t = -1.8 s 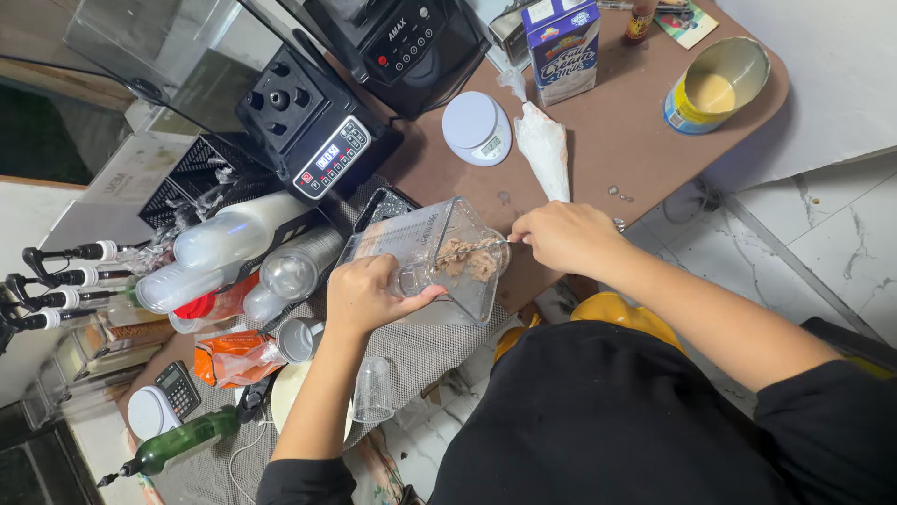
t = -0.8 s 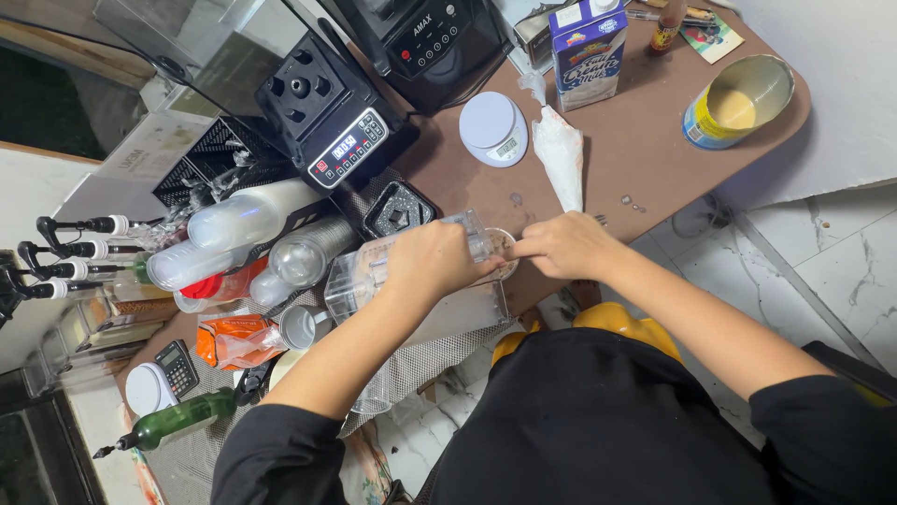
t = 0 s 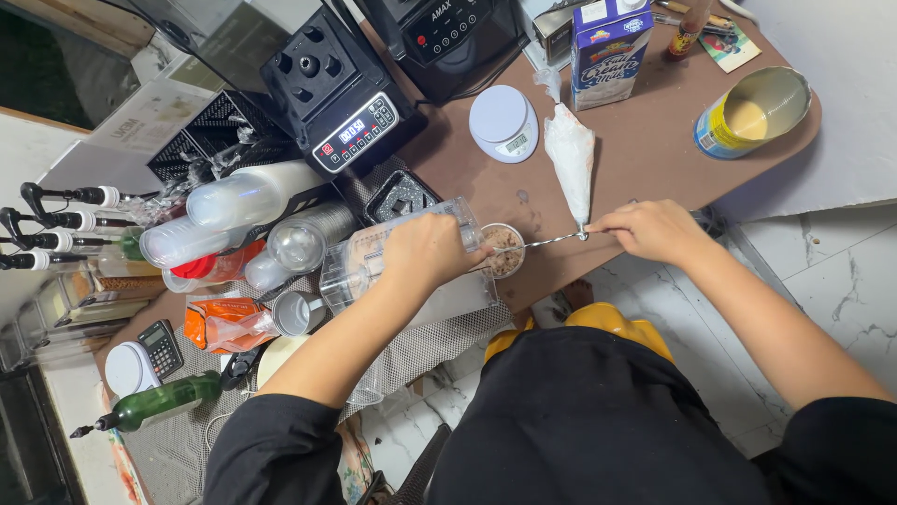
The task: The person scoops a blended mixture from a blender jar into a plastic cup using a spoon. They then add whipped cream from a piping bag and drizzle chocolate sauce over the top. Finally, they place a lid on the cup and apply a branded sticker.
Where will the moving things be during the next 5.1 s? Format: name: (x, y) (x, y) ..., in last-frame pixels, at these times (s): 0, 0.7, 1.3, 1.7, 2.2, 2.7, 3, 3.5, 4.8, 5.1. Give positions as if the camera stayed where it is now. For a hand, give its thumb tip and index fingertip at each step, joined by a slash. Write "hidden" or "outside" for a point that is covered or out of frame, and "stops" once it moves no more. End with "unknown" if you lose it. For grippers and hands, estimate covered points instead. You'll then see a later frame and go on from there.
clear blender jar: (406, 269) (398, 273) (401, 275) (408, 287) (413, 287) (414, 284) (417, 283) (419, 279) (427, 259) (425, 258)
long twisted metal bar spoon: (563, 238) (517, 248) (496, 241) (445, 256) (455, 300) (443, 273) (443, 283) (433, 268) (499, 254) (499, 265)
left hand: (492, 254)/(444, 249) (418, 280)/(375, 285) (389, 315)/(352, 309) (395, 344)/(347, 332) (396, 342)/(349, 329) (400, 337)/(355, 323) (408, 334)/(361, 319) (411, 327)/(364, 314) (447, 303)/(391, 289) (450, 299)/(391, 291)
right hand: (615, 230)/(590, 228) (552, 254)/(553, 256) (539, 260)/(511, 243) (474, 274)/(461, 256) (495, 317)/(470, 290) (481, 291)/(456, 269) (485, 300)/(469, 280) (472, 280)/(447, 257) (534, 272)/(503, 260) (526, 282)/(502, 269)

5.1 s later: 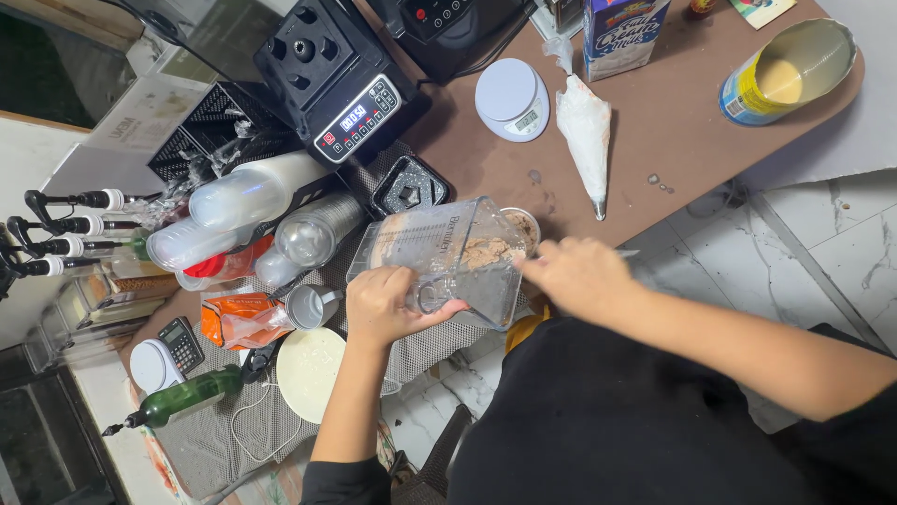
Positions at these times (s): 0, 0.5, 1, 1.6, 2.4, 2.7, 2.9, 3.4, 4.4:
clear blender jar: (439, 261) (440, 255) (436, 253) (444, 255) (402, 272) (386, 266) (387, 257) (385, 268) (380, 272)
long twisted metal bar spoon: (516, 261) (524, 247) (531, 248) (527, 250) (588, 223) (540, 220) (537, 221) (549, 238) outside
left hand: (466, 303)/(405, 297) (478, 292)/(413, 287) (512, 271)/(460, 251) (533, 260)/(477, 250) (418, 269)/(373, 284) (346, 295)/(347, 305) (352, 310)/(364, 307) (361, 323)/(359, 310) (712, 308)/(758, 294)
right hand: (545, 279)/(520, 266) (560, 262)/(535, 244) (568, 250)/(547, 248) (565, 255)/(535, 250) (644, 221)/(610, 215) (579, 220)/(560, 215) (574, 225)/(561, 218) (592, 250)/(587, 241) outside

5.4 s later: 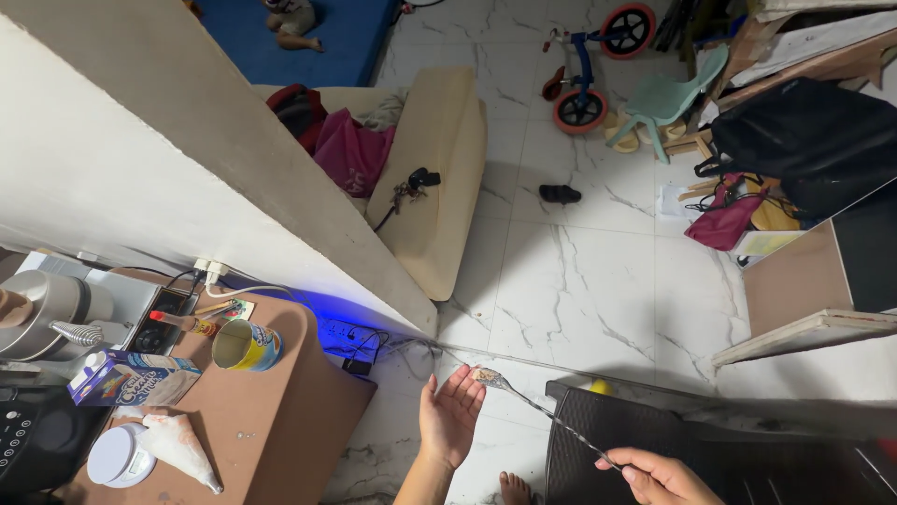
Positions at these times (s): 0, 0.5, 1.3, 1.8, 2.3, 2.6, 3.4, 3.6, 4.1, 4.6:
long twisted metal bar spoon: (563, 425) (580, 420) (396, 502) outside (210, 493) (193, 500) outside outside outside outside
left hand: (433, 376)/(468, 368) (447, 375)/(482, 366) outside outside outside outside outside outside outside outside
right hand: (625, 476)/(607, 467) (647, 470)/(628, 462) outside outside (218, 481)/(221, 478) (199, 475)/(192, 485) outside outside outside outside

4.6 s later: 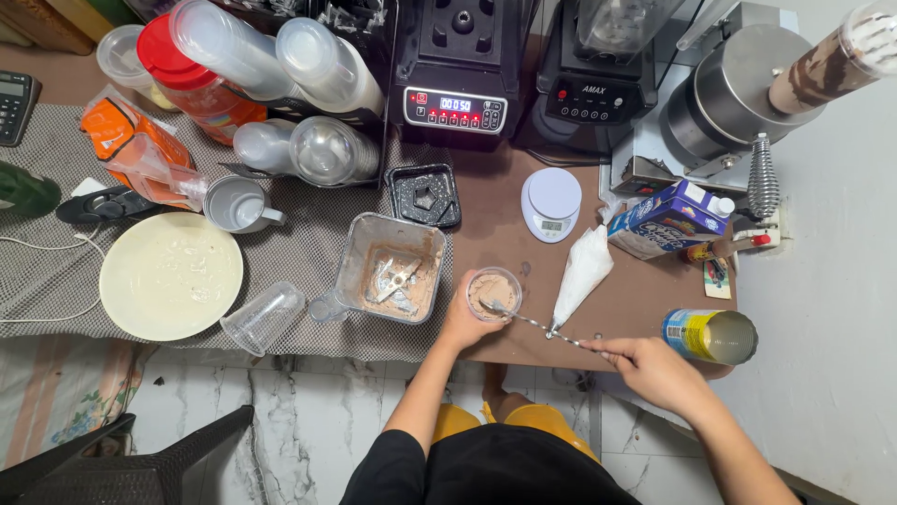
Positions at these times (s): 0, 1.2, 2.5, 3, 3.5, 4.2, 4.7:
clear blender jar: (391, 268) (391, 268) (391, 268) (391, 268) (391, 268) (391, 268) (429, 277)
long twisted metal bar spoon: (561, 337) (570, 318) (569, 341) (572, 353) (570, 359) (573, 351) (603, 354)
plastic cup of chocolate mixture: (493, 295) (495, 304) (504, 307) stops
left hand: (508, 323)/(485, 275) (512, 328)/(468, 288) (519, 333)/(477, 289) (518, 333)/(489, 287) (518, 337)/(487, 286) (325, 324)/(308, 311) (384, 302)/(359, 295)
right hand: (607, 357)/(586, 344) (619, 344)/(590, 325) (613, 376)/(586, 353) (614, 382)/(593, 367) (615, 383)/(598, 373) (612, 378)/(611, 374) (658, 389)/(651, 371)

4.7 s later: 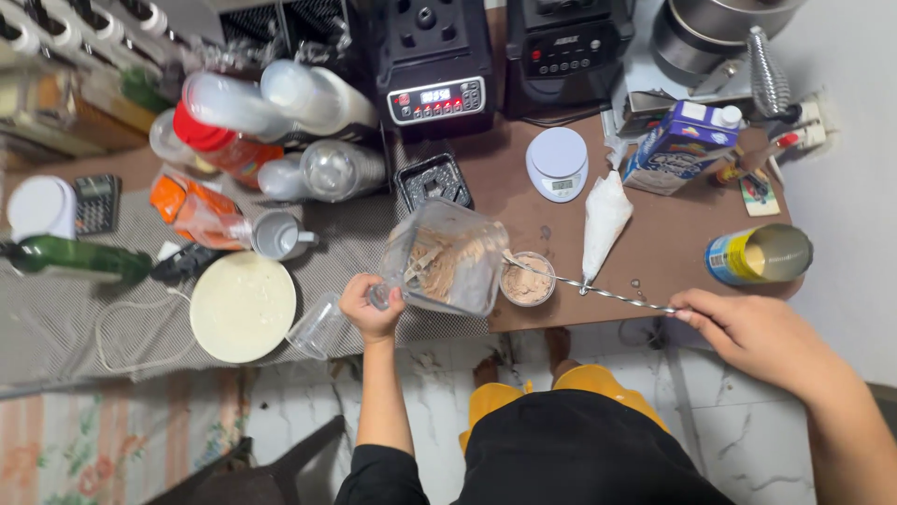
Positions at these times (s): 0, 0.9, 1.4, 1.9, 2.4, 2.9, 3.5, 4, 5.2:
clear blender jar: (443, 260) (516, 275) (491, 265) (489, 261) (504, 260) (487, 263) (434, 265) (424, 242) (436, 272)
long twisted metal bar spoon: (617, 296) (550, 297) (565, 275) (557, 263) (577, 283) (601, 296) (622, 292) (612, 303) (589, 285)
left hand: (401, 288)/(382, 288) (564, 293)/(518, 264) (585, 278)/(526, 248) (597, 277)/(539, 249) (611, 273)/(576, 256) (590, 271)/(551, 254) (385, 249)/(378, 268) (380, 290)/(395, 290) (403, 330)/(414, 319)
right hand: (676, 319)/(670, 303) (600, 320)/(587, 315) (587, 291)/(577, 288) (585, 273)/(578, 272) (617, 294)/(596, 289) (654, 313)/(643, 307) (667, 310)/(658, 311) (650, 327)/(645, 332) (625, 312)/(621, 306)

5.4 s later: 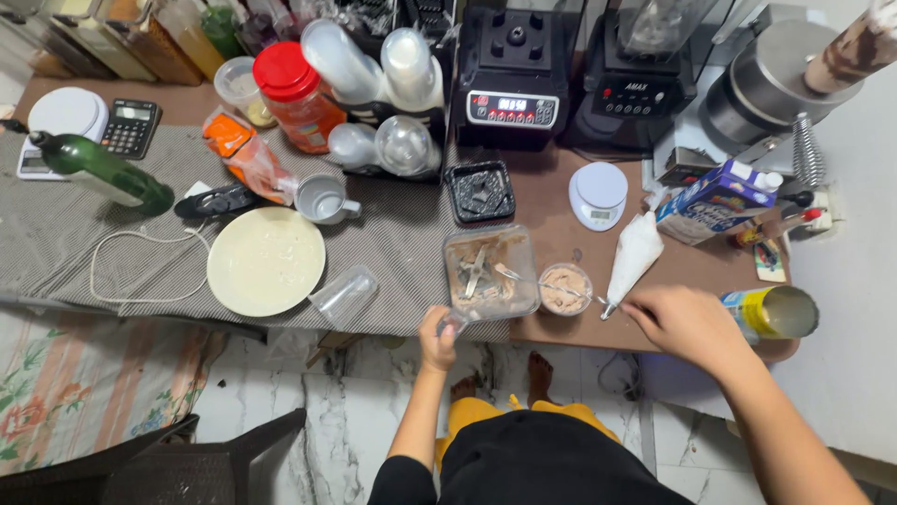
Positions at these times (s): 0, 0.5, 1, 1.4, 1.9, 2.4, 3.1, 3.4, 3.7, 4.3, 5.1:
clear blender jar: (489, 274) (476, 262) (477, 255) (494, 242) (494, 242) (506, 233) (467, 247) (447, 241) (450, 238) (480, 219) (480, 219)
long twisted metal bar spoon: (583, 296) (484, 263) (505, 261) stops
white piping bag of whipped cream: (636, 254) (636, 254) (636, 254) (636, 254) (635, 266) (661, 282) (715, 289) (726, 277) (698, 265) (636, 253) (655, 240)
left hand: (452, 328)/(451, 319) (446, 309)/(450, 307) (444, 301)/(454, 298) (454, 314)/(430, 298) (509, 289)/(470, 254) (526, 272)/(480, 244) (455, 307)/(457, 311) (445, 299)/(446, 304) (451, 294)/(426, 292) (645, 288)/(635, 227) (647, 274)/(644, 216)
right hand: (630, 311)/(634, 310) (508, 256)/(510, 257) (511, 291)/(496, 271) (681, 276)/(690, 263) (621, 237)/(657, 230) (673, 255)/(682, 249) (804, 258)/(776, 279) (833, 238)/(798, 271) (787, 214)/(763, 254) (680, 202)/(658, 235) (615, 257)/(617, 212)

